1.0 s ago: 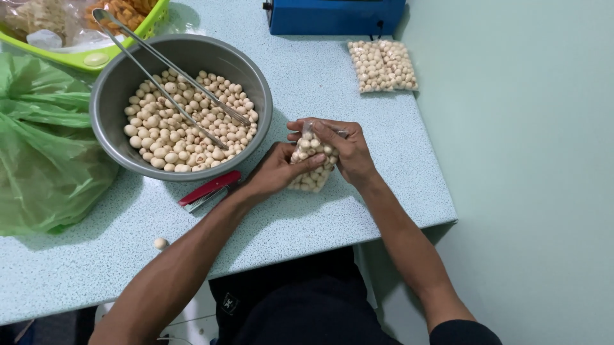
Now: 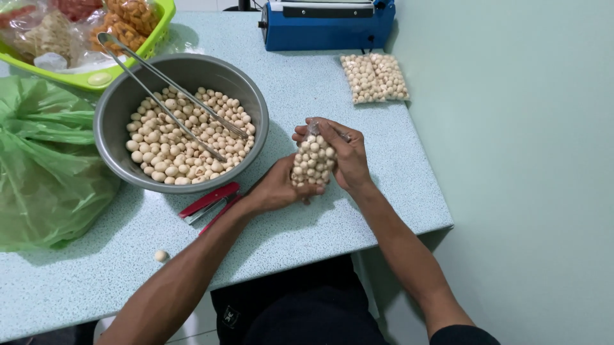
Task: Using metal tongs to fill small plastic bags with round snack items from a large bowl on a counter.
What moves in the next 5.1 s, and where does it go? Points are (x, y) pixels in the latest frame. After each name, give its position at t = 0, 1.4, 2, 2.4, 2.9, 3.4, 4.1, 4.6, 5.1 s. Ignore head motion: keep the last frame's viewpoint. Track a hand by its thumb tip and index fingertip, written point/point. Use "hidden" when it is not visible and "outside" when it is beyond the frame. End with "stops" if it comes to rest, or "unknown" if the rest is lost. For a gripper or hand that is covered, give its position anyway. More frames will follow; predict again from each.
small clear plastic bag of round snacks: (314, 161) (305, 171) (300, 179) (298, 184) (307, 184) (309, 179) (306, 188) (310, 177) (320, 153)
left hand: (326, 191)/(320, 172) (328, 180)/(319, 176) (318, 171)/(314, 171) (316, 169)/(316, 164) (316, 165)/(328, 181) (320, 174)/(320, 185) (311, 167)/(321, 184) (306, 158)/(323, 171) (321, 185)/(322, 166)
right hand: (320, 124)/(306, 121) (306, 137)/(284, 129) (301, 147)/(279, 121) (300, 148)/(278, 122) (310, 141)/(291, 115) (310, 140)/(292, 112) (304, 147)/(283, 124) (315, 133)/(296, 113) (348, 124)/(315, 100)

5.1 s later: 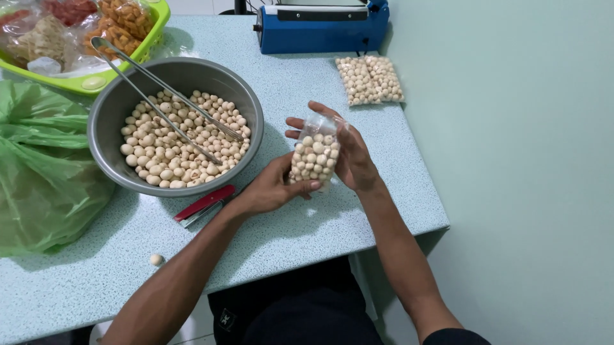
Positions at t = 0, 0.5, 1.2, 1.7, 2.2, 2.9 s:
left hand: (317, 187)/(318, 169) (322, 178)/(313, 184) (322, 186)/(315, 180) (325, 186)/(318, 179) (326, 197)/(315, 182) (326, 190)/(319, 172)
right hand: (343, 127)/(310, 103) (321, 136)/(292, 136) (325, 142)/(301, 130) (301, 166)/(300, 139) (301, 162)/(306, 138) (302, 174)/(302, 139)

